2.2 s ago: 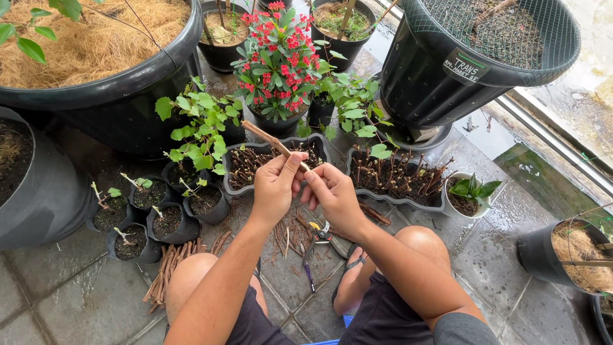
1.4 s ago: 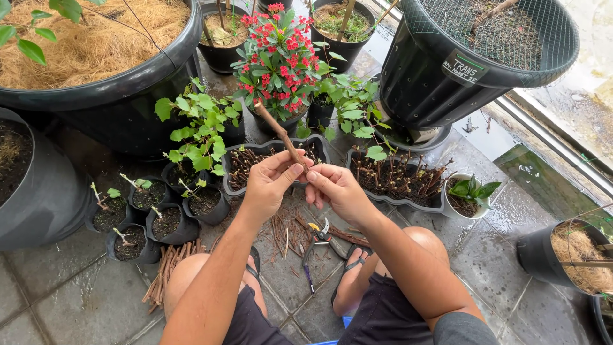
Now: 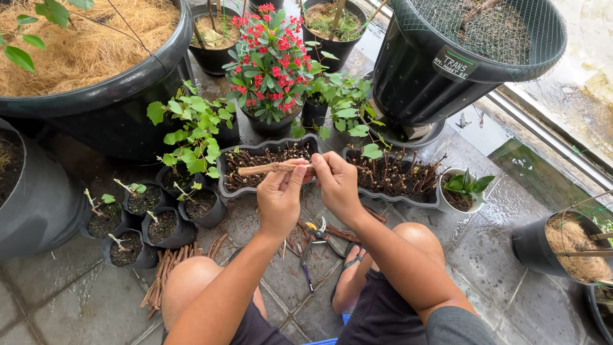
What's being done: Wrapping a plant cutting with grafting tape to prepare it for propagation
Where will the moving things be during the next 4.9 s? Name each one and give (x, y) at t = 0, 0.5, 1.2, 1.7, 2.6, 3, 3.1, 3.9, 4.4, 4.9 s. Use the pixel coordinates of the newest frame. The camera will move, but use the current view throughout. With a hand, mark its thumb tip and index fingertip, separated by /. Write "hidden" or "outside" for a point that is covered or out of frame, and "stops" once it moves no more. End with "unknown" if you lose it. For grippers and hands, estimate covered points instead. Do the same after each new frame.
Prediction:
brown woody plant cutting: (276, 168) (293, 159) (265, 147) (277, 149) (309, 163) (304, 157) (297, 155) (312, 160) (311, 159) (316, 163)
left hand: (303, 167)/(307, 162) (303, 166)/(306, 163) (275, 154)/(273, 136) (247, 142)/(253, 136) (306, 168)/(311, 166) (301, 167)/(312, 169) (295, 163)/(306, 163) (306, 170)/(313, 164) (303, 179)/(311, 169) (307, 182)/(316, 176)
right hand: (315, 155)/(311, 173) (353, 136)/(340, 153) (304, 186)/(305, 173) (307, 178)/(308, 170) (327, 152)/(328, 138) (324, 155)/(323, 157) (340, 144)/(337, 151) (313, 158)/(314, 151) (307, 164)/(311, 152) (323, 150)/(318, 149)

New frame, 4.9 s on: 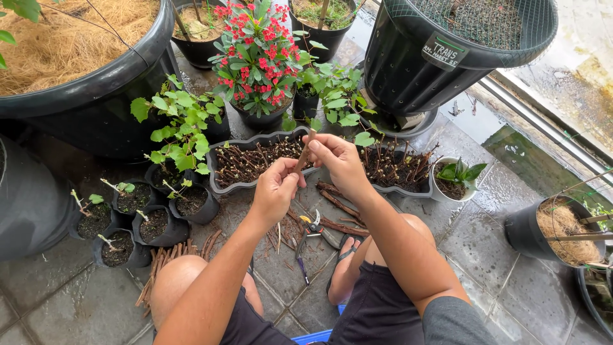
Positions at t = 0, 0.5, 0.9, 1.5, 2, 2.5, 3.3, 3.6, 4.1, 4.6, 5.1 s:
brown woody plant cutting: (304, 155) (302, 158) (302, 160) (316, 145) (314, 150) (313, 141) (308, 151) (316, 151) (301, 150) (266, 149) (259, 138)
left hand: (296, 175)/(305, 168) (296, 162)/(308, 168) (301, 164)/(310, 167) (291, 164)/(292, 155) (287, 153)/(294, 162) (275, 150)/(282, 154) (274, 154)/(275, 156) (274, 152)/(270, 140) (291, 166)/(303, 164) (259, 159)/(275, 152) (255, 147)/(259, 141)
right hand: (310, 141)/(305, 141) (298, 148)/(298, 157) (302, 146)/(301, 154) (347, 120)/(337, 122) (336, 130)/(332, 137) (345, 120)/(338, 123) (336, 140)/(329, 135) (342, 131)/(336, 127) (356, 113)/(345, 143) (328, 124)/(330, 147) (298, 181)/(299, 180)

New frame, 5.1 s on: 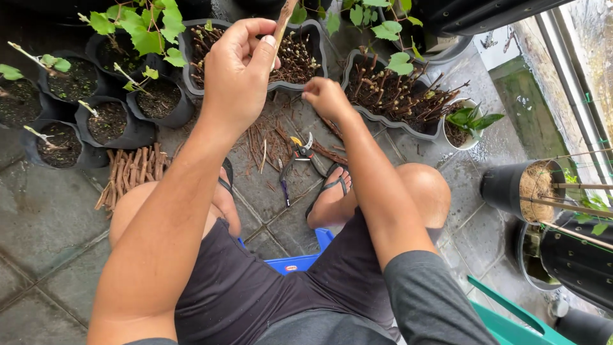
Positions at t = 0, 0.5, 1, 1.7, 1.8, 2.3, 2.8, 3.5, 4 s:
brown woody plant cutting: (280, 27) (263, 20) (281, 22) (277, 28) (278, 23) (265, 23) (274, 30) (268, 28) (282, 40)
purple and white toothbrush: (284, 185) (284, 185) (287, 186) (299, 133) (301, 121) (320, 35) (331, 31) (297, 93) (338, 45)
left hand: (271, 40)/(278, 32) (258, 31)/(259, 16) (271, 15)/(279, 29) (268, 28)/(279, 15) (267, 27)/(280, 10) (257, 21)/(271, 1) (268, 27)/(282, 9) (261, 30)/(279, 6) (277, 34)/(294, 24)
right hand: (302, 95)/(303, 94) (280, 180)/(276, 181) (288, 190)/(291, 187) (283, 194)/(289, 195) (288, 190)/(293, 194) (323, 53)/(318, 41) (335, 49)/(331, 30) (303, 97)/(294, 86) (344, 60)/(337, 43)

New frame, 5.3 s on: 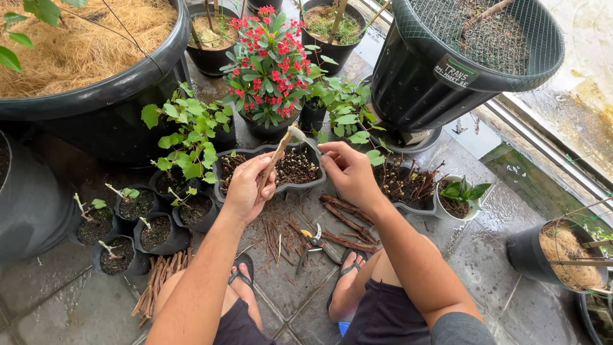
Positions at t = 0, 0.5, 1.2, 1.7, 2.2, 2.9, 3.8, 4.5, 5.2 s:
purple and white toothbrush: (317, 150) (303, 177) (318, 150) (305, 165) (286, 198) (290, 181) (289, 194) (296, 178) (312, 164)
left hand: (269, 158)/(280, 150) (268, 158)/(280, 147) (274, 165)/(286, 150) (268, 154)/(281, 145) (265, 150)/(273, 139) (260, 148)/(266, 136) (262, 150)/(269, 140) (265, 150)/(272, 140) (272, 152)/(284, 147)
right hand: (324, 160)/(317, 149) (310, 182)/(304, 174) (324, 160)/(318, 149) (314, 173)/(306, 164) (298, 199)/(288, 196) (300, 189)/(293, 182) (299, 199)/(288, 194) (305, 182)/(297, 177) (319, 170)/(312, 160)

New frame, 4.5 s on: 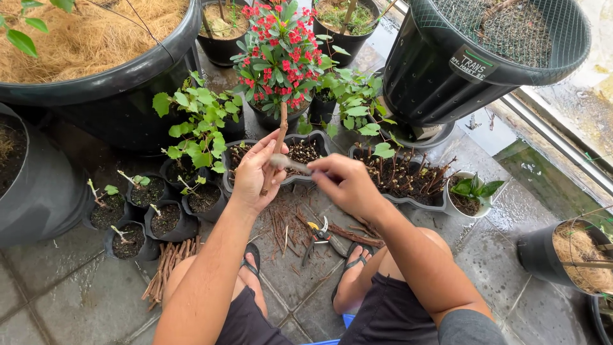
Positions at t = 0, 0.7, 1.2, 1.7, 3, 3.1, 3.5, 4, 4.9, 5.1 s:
brown woody plant cutting: (278, 147) (290, 149) (286, 151) (277, 151) (284, 156) (283, 160) (284, 159) (283, 157) stops
purple and white toothbrush: (306, 170) (321, 156) (316, 169) (303, 186) (323, 159) (331, 142) (335, 139) (318, 161) (322, 151) (312, 168)
left hand: (274, 141)/(281, 131) (282, 143)/(294, 139) (282, 147)/(294, 138) (275, 142)/(287, 134) (283, 146)/(294, 135) stops
right hand: (314, 174)/(307, 168) (329, 162)/(322, 152) (325, 174)/(322, 167) (313, 189)/(303, 186) (330, 165)/(322, 157) (339, 153)/(335, 143) (341, 148)/(337, 138) (326, 167)/(323, 158) (328, 159)/(323, 148) (321, 173)/(314, 167)

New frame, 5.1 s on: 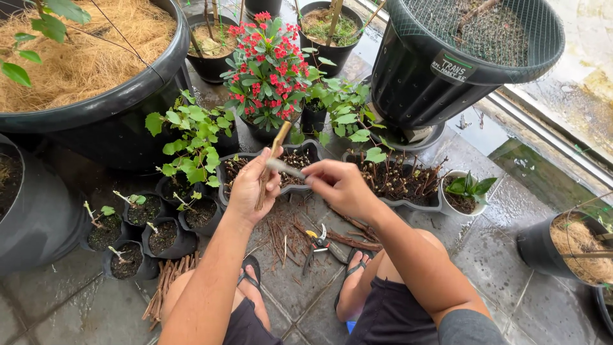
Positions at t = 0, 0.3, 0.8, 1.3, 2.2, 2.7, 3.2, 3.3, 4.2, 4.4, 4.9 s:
brown woody plant cutting: (270, 165) (259, 162) (273, 167) (298, 182) (300, 178) (296, 175) (300, 175) (301, 174) (285, 171) (286, 170) (298, 176)
purple and white toothbrush: (301, 176) (287, 199) (325, 136) (337, 138) (326, 161) (326, 163) (329, 159) (331, 157) (337, 150) (331, 155) (330, 159)
left hand: (268, 151)/(282, 149) (257, 146)/(271, 144) (271, 152)/(285, 150) (296, 167)/(305, 163) (312, 174)/(313, 163) (305, 173)/(306, 163) (306, 175)/(306, 167) (306, 175)/(306, 168) (279, 160)/(281, 153) (280, 161)/(282, 153) (308, 177)/(306, 168)
right hand: (309, 181)/(302, 175) (299, 201)/(289, 201) (330, 146)/(329, 136) (318, 152)/(319, 149) (308, 174)/(313, 165) (314, 168)/(313, 165) (318, 168)/(316, 166) (319, 165)/(317, 164) (324, 164)/(325, 167) (317, 163)/(318, 167) (306, 177)/(313, 164)

